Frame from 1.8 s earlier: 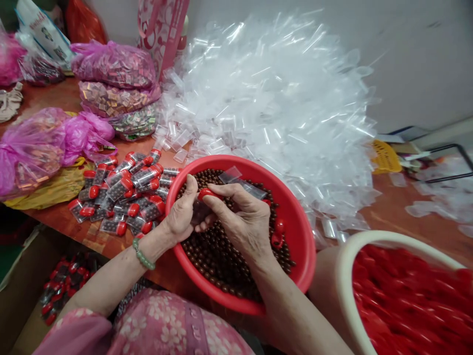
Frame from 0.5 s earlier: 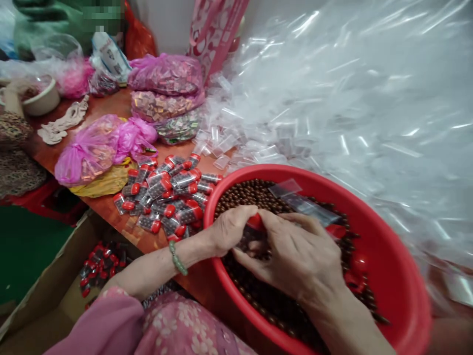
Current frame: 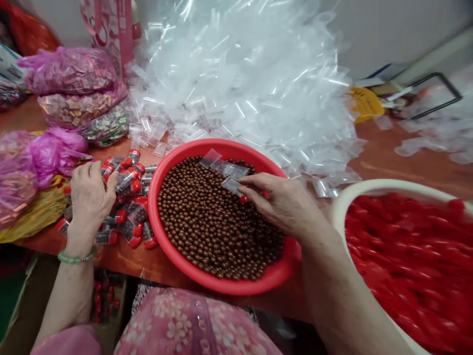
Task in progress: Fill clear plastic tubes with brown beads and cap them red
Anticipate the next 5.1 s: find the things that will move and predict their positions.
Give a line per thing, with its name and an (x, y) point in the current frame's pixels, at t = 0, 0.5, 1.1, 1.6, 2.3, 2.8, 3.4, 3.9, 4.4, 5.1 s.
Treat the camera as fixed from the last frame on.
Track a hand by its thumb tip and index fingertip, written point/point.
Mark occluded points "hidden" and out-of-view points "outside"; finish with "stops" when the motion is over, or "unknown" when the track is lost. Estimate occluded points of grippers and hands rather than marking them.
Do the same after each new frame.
clear plastic tube: (232, 185) (230, 182) (219, 187) (206, 193) (195, 197) (199, 196) (191, 189) (193, 193) (188, 190) (194, 195)
red plastic cap: hidden hidden hidden hidden hidden (247, 194) (245, 188) (228, 184) (213, 193) (206, 182)
left hand: (118, 173)/(110, 165) (189, 193)/(191, 188) (192, 194)/(196, 193) (214, 209)/(216, 183) (211, 203)/(211, 193) (212, 207)/(213, 193) (205, 204)/(205, 184) (212, 204)/(206, 194) (209, 201)/(199, 190) (207, 201)/(209, 202)
right hand: (239, 187)/(233, 185) (226, 189)/(229, 184) (210, 207)/(199, 209) (205, 200)/(201, 194) (237, 193)/(231, 186) (243, 197)/(244, 193) (245, 191)/(241, 191) (233, 181)/(231, 173) (222, 195)/(214, 193) (209, 184)/(199, 175)

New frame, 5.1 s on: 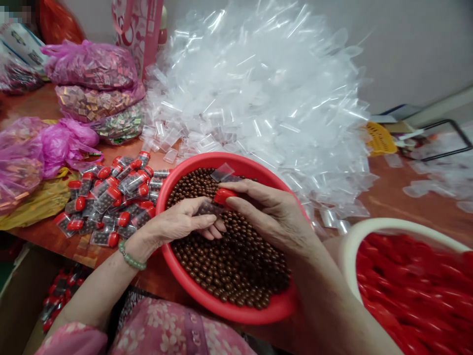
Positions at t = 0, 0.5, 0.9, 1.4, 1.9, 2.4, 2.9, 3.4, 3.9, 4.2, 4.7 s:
clear plastic tube: (209, 209) (208, 207) (210, 207) (204, 205) (198, 205) (202, 205) (198, 206) (195, 207) (195, 209) (197, 226) hidden
red plastic cap: (224, 197) (227, 201) (228, 191) (209, 194) (202, 194) (207, 195) (203, 195) (199, 196) (200, 194) (197, 212) hidden
left hand: (225, 219)/(223, 218) (227, 217)/(222, 216) (223, 212)/(224, 202) (224, 212)/(218, 209) (215, 205)/(212, 206) (223, 212)/(217, 213) (217, 208)/(218, 204) (215, 207)/(210, 210) (196, 177)/(204, 208) (200, 196)/(199, 220) (103, 170)/(101, 172)
right hand: (228, 200)/(217, 189) (232, 203)/(220, 197) (232, 191)/(226, 181) (214, 199)/(207, 188) (191, 218)/(201, 181) (211, 200)/(206, 193) (204, 203)/(207, 191) (189, 217)/(196, 190) (187, 217)/(200, 190) (182, 232)/(200, 222) (222, 179)/(223, 174)

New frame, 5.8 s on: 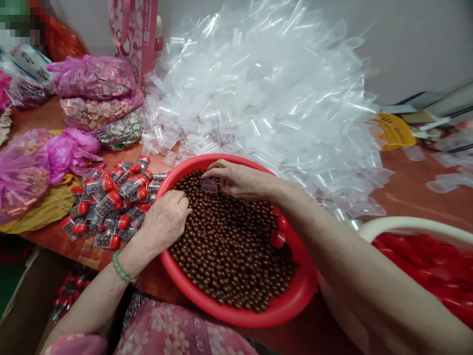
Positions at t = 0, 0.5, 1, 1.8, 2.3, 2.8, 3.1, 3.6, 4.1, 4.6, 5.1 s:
clear plastic tube: (211, 184) (202, 188) (203, 194) (205, 212) (207, 207) (213, 209) (216, 213) (199, 198) (196, 197) (203, 197) (202, 196)
clear plastic tube: hidden hidden (250, 186) (250, 186) (250, 186) (250, 186) (250, 186) (250, 186) (235, 182) (219, 173) (219, 173)
left hand: (189, 209)/(186, 210) (189, 209)/(187, 212) (191, 210)/(189, 212) (217, 222)/(216, 196) (217, 218)/(216, 205) (219, 219)/(222, 210) (219, 223)/(225, 212) (212, 206)/(207, 196) stops
right hand: (220, 187)/(199, 181) (208, 192)/(200, 189) (207, 226)/(193, 222) (216, 223)/(199, 197) (224, 224)/(213, 190) (226, 227)/(219, 194) (221, 225)/(216, 210) (210, 225)/(229, 217) (234, 189)/(237, 179) (368, 259)/(391, 230) (379, 299)/(363, 261)

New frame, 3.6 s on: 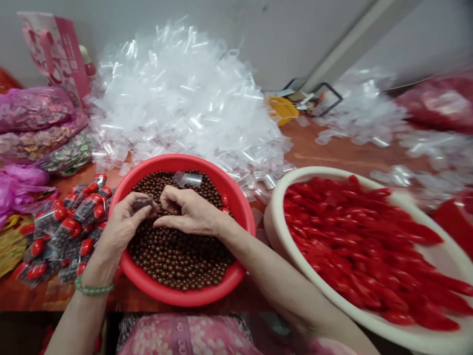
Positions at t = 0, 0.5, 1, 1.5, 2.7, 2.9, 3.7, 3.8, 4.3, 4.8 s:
clear plastic tube: (143, 204) (143, 204) (146, 202) (146, 202) (224, 207) (223, 206) (162, 228) (162, 229) (159, 229) (141, 224)
clear plastic tube: (191, 179) (184, 181) (169, 179) stops
handful of red plastic caps: hidden hidden hidden (315, 232) (394, 230) (427, 221) (198, 215) (181, 213) stops
red plastic cap: hidden hidden hidden hidden hidden hidden hidden hidden (179, 217) (159, 237)
left hand: (158, 208)/(155, 201) (157, 205)/(153, 199) (159, 205)/(153, 198) (160, 206)/(154, 199) (230, 213)/(226, 213) (221, 210)/(225, 213) (184, 233)/(172, 234) (184, 236)/(172, 237) (183, 238)/(170, 237) (157, 230)/(159, 226)
right hand: (155, 226)/(171, 213) (185, 186)/(185, 177) (281, 213)/(287, 187) (308, 241)/(291, 216) (348, 231)/(352, 225) (361, 222)/(364, 211) (195, 205)/(197, 180) (194, 205)/(192, 188) (172, 210)/(177, 203) (168, 244)/(144, 232)

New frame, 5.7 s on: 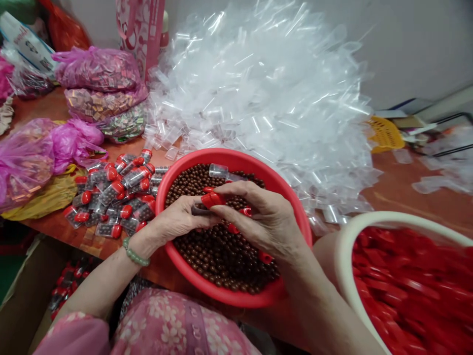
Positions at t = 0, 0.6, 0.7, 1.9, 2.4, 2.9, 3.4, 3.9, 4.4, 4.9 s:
clear plastic tube: (202, 210) (198, 210) (197, 209) (198, 213) (196, 209) (193, 221) (188, 223) (100, 176) hidden hidden
clear plastic tube: (218, 172) (218, 172) (218, 172) (218, 172) (218, 172) (218, 172) (218, 172) (218, 172) (217, 175) (198, 192)
red plastic cap: (213, 200) (204, 203) (201, 201) (201, 204) (198, 200) (197, 206) (190, 209) (111, 172) hidden hidden
left hand: (230, 224)/(219, 223) (224, 223)/(202, 227) (221, 219)/(207, 224) (217, 230)/(201, 229) (219, 222)/(204, 222) (207, 218)/(206, 229) (186, 195)/(193, 220) (108, 174)/(104, 167) (190, 197)/(193, 183) (189, 198)/(194, 181)
right hand: (214, 207)/(212, 196) (202, 218)/(197, 203) (193, 236)/(196, 200) (206, 208)/(206, 208) (187, 232)/(196, 196) (191, 225)/(193, 196) (183, 231)/(185, 197) (227, 186)/(225, 181) (217, 177)/(214, 179) (195, 200)/(186, 192)

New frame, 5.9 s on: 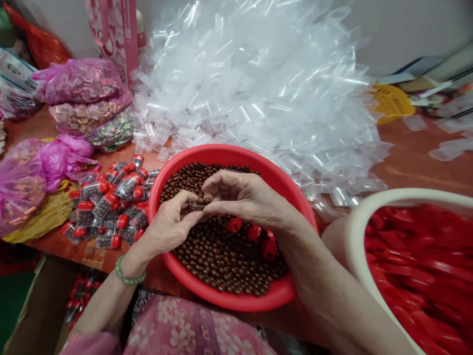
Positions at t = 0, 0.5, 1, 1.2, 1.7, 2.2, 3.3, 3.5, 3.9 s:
clear plastic tube: (197, 204) (194, 206) (175, 187) (178, 189) (181, 198) (182, 198) (181, 195) stops
red plastic cap: hidden hidden (207, 196) (208, 198) (205, 188) (199, 226) (212, 179) (207, 179) (194, 190)
left hand: (204, 213)/(204, 206) (204, 212)/(207, 208) (188, 192)/(185, 185) (190, 193)/(188, 184) (196, 200)/(190, 196) (194, 201)/(188, 197) (195, 195)/(193, 189) (201, 201)/(196, 194) (202, 198)/(192, 195)
right hand: (205, 211)/(206, 198) (202, 211)/(205, 206) (218, 178)/(212, 174) (216, 194)/(202, 193) (203, 186)/(201, 183) (192, 203)/(192, 193) (201, 181)/(208, 176) (200, 171)/(208, 172) (191, 194)/(182, 181)

